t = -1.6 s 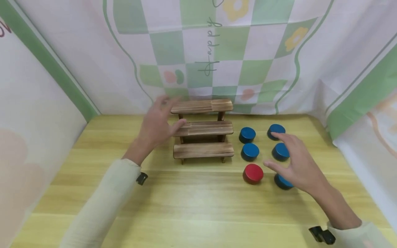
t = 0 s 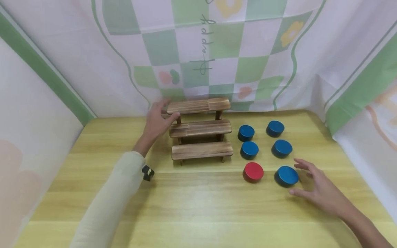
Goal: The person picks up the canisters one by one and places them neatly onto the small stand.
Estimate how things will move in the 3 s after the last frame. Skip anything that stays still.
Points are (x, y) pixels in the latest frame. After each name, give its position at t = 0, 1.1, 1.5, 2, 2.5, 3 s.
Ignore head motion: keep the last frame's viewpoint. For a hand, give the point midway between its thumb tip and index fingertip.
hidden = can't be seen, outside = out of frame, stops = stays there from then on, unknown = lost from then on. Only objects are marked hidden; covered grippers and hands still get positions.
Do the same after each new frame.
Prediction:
blue round canister: (287, 176) (287, 176) (287, 176) (282, 175) (282, 168) (268, 154)
right hand: (299, 173) (299, 176) (296, 175) (291, 174) (291, 166) (277, 152)

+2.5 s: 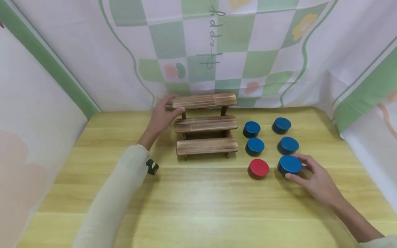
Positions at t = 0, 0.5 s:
blue round canister: (290, 166) (276, 152)
right hand: (297, 164) (284, 150)

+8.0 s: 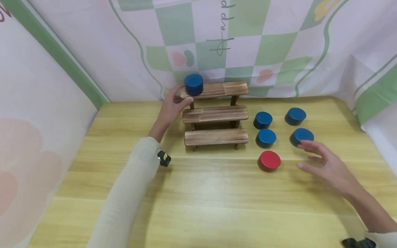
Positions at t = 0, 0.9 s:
right hand: (307, 152) (293, 155)

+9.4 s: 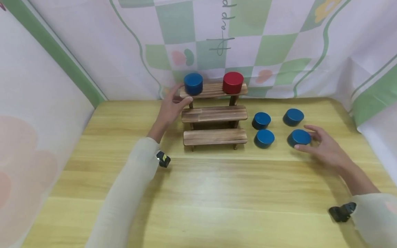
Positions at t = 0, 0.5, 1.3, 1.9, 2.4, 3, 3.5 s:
blue round canister: (300, 139) (300, 139) (301, 140) (287, 133) (267, 126) (227, 118) (206, 110)
left hand: (197, 90) (197, 90) (193, 100) (197, 111) stops
right hand: (309, 134) (309, 136) (310, 137) (297, 130) (275, 124) (235, 116) (214, 109)

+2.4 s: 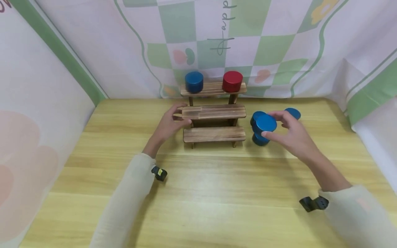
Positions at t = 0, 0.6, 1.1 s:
blue round canister: (265, 124) (226, 116) (206, 108)
right hand: (273, 122) (235, 114) (214, 107)

